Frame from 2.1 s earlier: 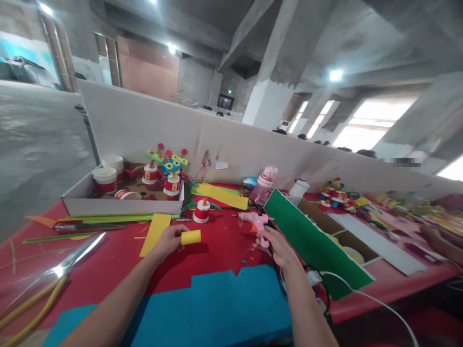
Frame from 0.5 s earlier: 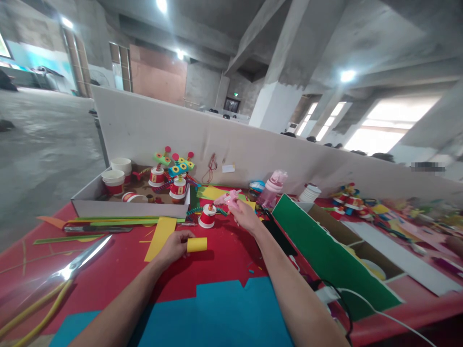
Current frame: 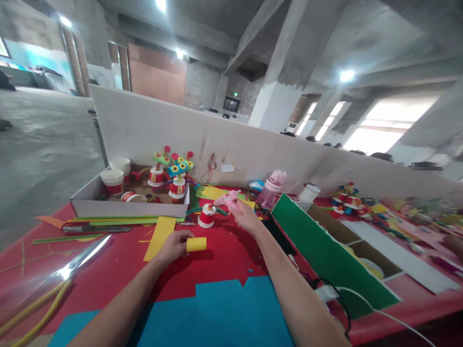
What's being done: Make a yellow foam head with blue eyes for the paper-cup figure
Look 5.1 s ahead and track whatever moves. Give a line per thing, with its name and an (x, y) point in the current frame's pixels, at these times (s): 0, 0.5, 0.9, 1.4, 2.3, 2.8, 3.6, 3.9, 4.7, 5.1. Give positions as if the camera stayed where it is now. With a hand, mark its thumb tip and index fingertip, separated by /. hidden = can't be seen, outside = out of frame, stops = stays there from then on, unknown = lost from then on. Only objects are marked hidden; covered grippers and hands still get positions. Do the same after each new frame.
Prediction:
pink hot glue gun: (229, 200) (229, 199) (229, 199) (229, 199) (235, 203) (234, 204) (236, 204) (260, 216) (255, 238) (258, 241)
right hand: (230, 207)/(230, 210) (229, 207)/(229, 209) (229, 206)/(230, 208) (229, 206)/(230, 208) (233, 206)/(234, 208) (232, 205)/(232, 208) (233, 207)/(233, 209) (255, 223)/(256, 222) (255, 243)/(258, 245) (226, 212)/(224, 213)

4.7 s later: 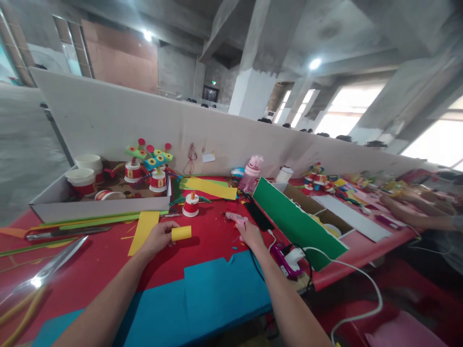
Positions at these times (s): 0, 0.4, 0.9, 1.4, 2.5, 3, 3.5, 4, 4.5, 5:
yellow foam roll: (182, 233) (178, 229) (184, 175) (190, 186) (196, 187) stops
left hand: (178, 236)/(181, 232) (174, 233)/(178, 227) (179, 179)/(182, 172) (182, 187)/(189, 181) (184, 187)/(191, 183) (191, 186)/(190, 185) (191, 187)/(189, 189) (190, 187)/(190, 187) (192, 183)/(190, 185) (194, 184)/(192, 185)
right hand: (238, 224)/(241, 226) (208, 199)/(207, 201) (196, 196)/(194, 188) (192, 197)/(191, 192) (207, 186)/(205, 187) (203, 188)/(202, 189) (204, 187)/(202, 187) (203, 188)/(202, 188) (202, 187)/(200, 187) (204, 184)/(202, 186)

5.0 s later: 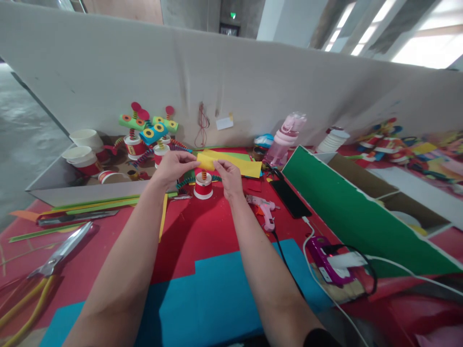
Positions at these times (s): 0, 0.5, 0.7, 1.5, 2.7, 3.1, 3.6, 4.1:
left hand: (200, 162)/(198, 163) (200, 163)/(198, 162) (199, 163)/(197, 164) (199, 169)/(196, 173) (197, 173)/(189, 178) stops
right hand: (214, 161)/(212, 162) (214, 162)/(213, 161) (213, 165)/(212, 165) (213, 168)/(212, 169) (213, 173)/(212, 175) stops

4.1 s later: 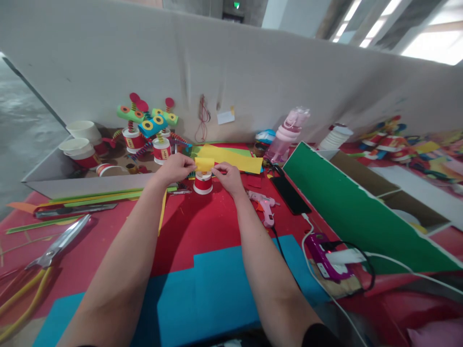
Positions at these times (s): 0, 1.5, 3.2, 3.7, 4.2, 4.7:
right hand: (212, 169)/(211, 172) (238, 154)/(232, 157) unknown

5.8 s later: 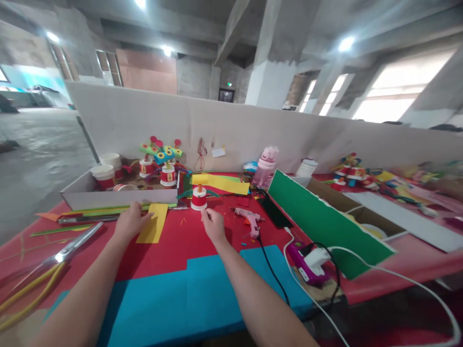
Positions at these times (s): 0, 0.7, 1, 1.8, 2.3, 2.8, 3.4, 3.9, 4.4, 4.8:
short yellow foam strip: (153, 223) (146, 218) (143, 224) (143, 226) (165, 222) (178, 232) (176, 227) (213, 198) (254, 189) (251, 186)
left hand: (150, 212)/(143, 208) (138, 209)/(138, 201) (136, 204)/(135, 193) (137, 215)/(136, 209) (158, 209)/(155, 202) (180, 226)/(181, 221) (178, 220)/(177, 229) (182, 230)/(183, 235) (182, 228)/(181, 235) (181, 227)/(181, 234)
right hand: (203, 209)/(204, 221) (200, 210)/(202, 224) (200, 211)/(201, 224) (198, 213)/(200, 225) (199, 212)/(197, 219) (184, 226)/(187, 229) (185, 224)/(190, 231) (225, 197)/(223, 200) (262, 189)/(258, 191) (258, 185)/(253, 185)

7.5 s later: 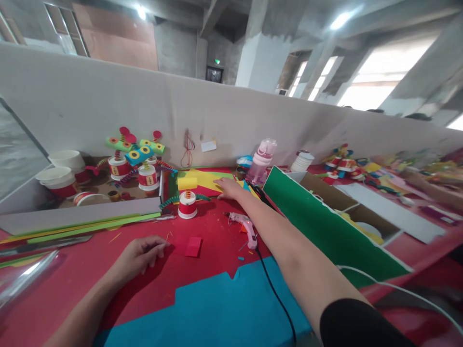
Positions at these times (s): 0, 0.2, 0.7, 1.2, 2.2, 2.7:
right hand: (219, 198)/(214, 182) (219, 193)/(214, 181) (220, 179)/(219, 179) (221, 190)/(214, 188) (221, 195)/(217, 191) (223, 184)/(218, 187)

